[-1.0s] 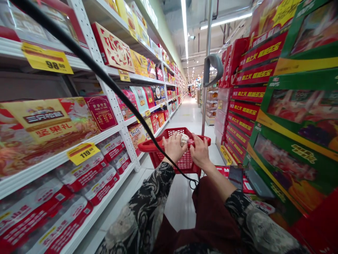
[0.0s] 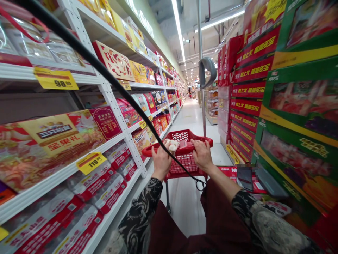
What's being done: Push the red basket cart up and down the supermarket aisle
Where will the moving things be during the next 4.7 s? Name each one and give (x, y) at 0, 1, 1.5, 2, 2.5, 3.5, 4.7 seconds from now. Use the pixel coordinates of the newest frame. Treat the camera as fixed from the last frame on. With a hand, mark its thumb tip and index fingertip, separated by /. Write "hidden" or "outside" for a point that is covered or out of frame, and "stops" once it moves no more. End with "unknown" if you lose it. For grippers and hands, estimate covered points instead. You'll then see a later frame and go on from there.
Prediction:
red basket shopping cart: (180, 155) (180, 156) (179, 156) (178, 156) (175, 157) (163, 161) (159, 161)
crumpled white wipe: (172, 145) (181, 144) (181, 145) (163, 145) (177, 145) (167, 153) (178, 149)
left hand: (171, 152)/(171, 143) (181, 148)/(179, 141) (180, 149)/(180, 141) (163, 147)/(162, 143) (174, 150)/(175, 142) (165, 158)/(167, 151) (175, 155)/(177, 147)
right hand: (195, 150)/(190, 140) (195, 152)/(189, 142) (192, 151)/(187, 144) (191, 149)/(188, 141) (184, 149)/(180, 141) (183, 150)/(179, 143) (191, 151)/(185, 146)

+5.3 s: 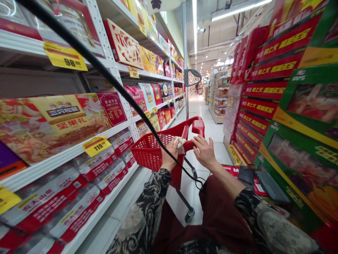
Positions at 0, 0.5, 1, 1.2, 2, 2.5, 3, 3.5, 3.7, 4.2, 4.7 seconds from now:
red basket shopping cart: (163, 152) (165, 151) (166, 153) (170, 153) (171, 153) (172, 153) (172, 152) (166, 153) stops
crumpled white wipe: (180, 143) (184, 143) (182, 146) (174, 149) (161, 152) (165, 152) (165, 151) (186, 142) stops
left hand: (176, 148)/(179, 141) (180, 150)/(183, 143) (180, 150)/(183, 143) (174, 152)/(177, 146) (162, 154)/(163, 148) (165, 155)/(167, 149) (163, 157)/(164, 150) (187, 151)/(184, 136) (181, 158)/(181, 140) (169, 161)/(172, 147) (169, 158)/(173, 146)
right hand: (194, 146)/(190, 140) (195, 145)/(192, 139) (192, 144)/(189, 139) (192, 147)/(188, 142) (194, 150)/(190, 144) (197, 149)/(193, 143) (197, 149)/(193, 143) (182, 146)/(187, 135) (191, 142)/(191, 132) (186, 164)/(180, 162) (188, 153)/(183, 151)

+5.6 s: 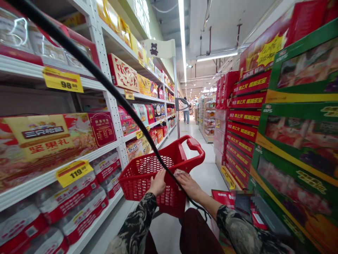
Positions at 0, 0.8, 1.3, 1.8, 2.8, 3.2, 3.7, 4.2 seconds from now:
red basket shopping cart: (157, 176) (157, 175) (156, 175) (155, 170) (160, 169) (161, 164) (161, 164) (155, 165)
crumpled white wipe: (178, 173) (169, 190) (168, 194) (160, 185) (158, 184) (157, 179) (148, 194) (146, 174)
left hand: (161, 184)/(166, 169) (156, 188)/(162, 172) (148, 201)/(153, 185) (145, 189)/(149, 174) (145, 189)/(151, 176) (158, 181)/(159, 177) (152, 188)/(151, 186) (131, 187)/(132, 176)
right hand: (179, 185)/(174, 183) (171, 199)/(166, 199) (169, 200)/(164, 200) (162, 190)/(156, 190) (159, 192)/(153, 190) (158, 179)/(155, 178) (150, 205)/(143, 188) (146, 175)/(141, 172)

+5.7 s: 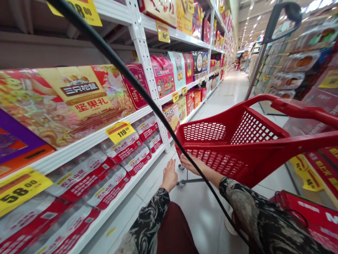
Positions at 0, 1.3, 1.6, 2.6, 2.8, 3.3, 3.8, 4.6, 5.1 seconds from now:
red basket shopping cart: (232, 147) (244, 148) (245, 146) (257, 149) (254, 145) (230, 143) (239, 145) (254, 150) (213, 180)
crumpled white wipe: hidden (214, 159) (218, 153) hidden hidden (299, 145) (271, 160) (276, 142) (269, 143)
left hand: (173, 175)/(175, 160) (203, 176)/(203, 161) (210, 177)/(210, 161) outside (297, 117)/(286, 84) (235, 155)/(235, 143) (235, 161)/(236, 145) unknown
right hand: (185, 165)/(181, 165) (214, 170)/(209, 165) (220, 164)/(213, 160) (273, 159)/(266, 154) (285, 165)/(280, 157) (295, 147)/(292, 136) (268, 170)/(259, 161) (274, 151)/(271, 143) unknown

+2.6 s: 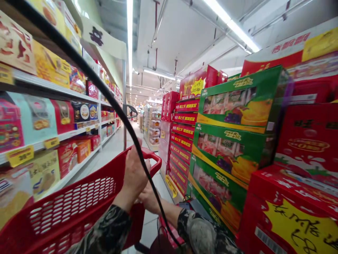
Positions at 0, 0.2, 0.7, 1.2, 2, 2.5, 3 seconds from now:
red basket shopping cart: (95, 208) (99, 203) (89, 209) (96, 207) (106, 203) outside outside
crumpled white wipe: hidden hidden (144, 179) (140, 196) (135, 182) (130, 186) (125, 189)
left hand: (142, 160)/(134, 140) (127, 169)/(117, 152) (111, 212)/(112, 199) (111, 221)/(112, 200) unknown
right hand: (133, 198)/(130, 196) (140, 198)/(136, 194) (143, 181)/(140, 175) (140, 206)/(133, 203) (135, 190)/(133, 185) unknown

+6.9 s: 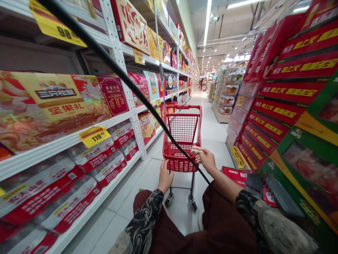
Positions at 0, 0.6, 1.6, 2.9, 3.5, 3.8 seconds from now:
red basket shopping cart: (182, 141) (180, 140) (174, 144) (175, 143) (174, 142) (173, 142)
crumpled white wipe: (196, 153) (172, 184) hidden (190, 167) (188, 163) (189, 151)
left hand: (173, 170)/(170, 159) (177, 170)/(179, 172) (162, 184)/(161, 173) (180, 181)/(181, 165) (179, 178)/(180, 163) (169, 173)/(170, 158)
right hand: (198, 152)/(195, 151) (177, 187)/(169, 175) (169, 173)/(161, 173) (195, 168)/(188, 161) (191, 171)/(187, 161) (193, 156)/(190, 147)

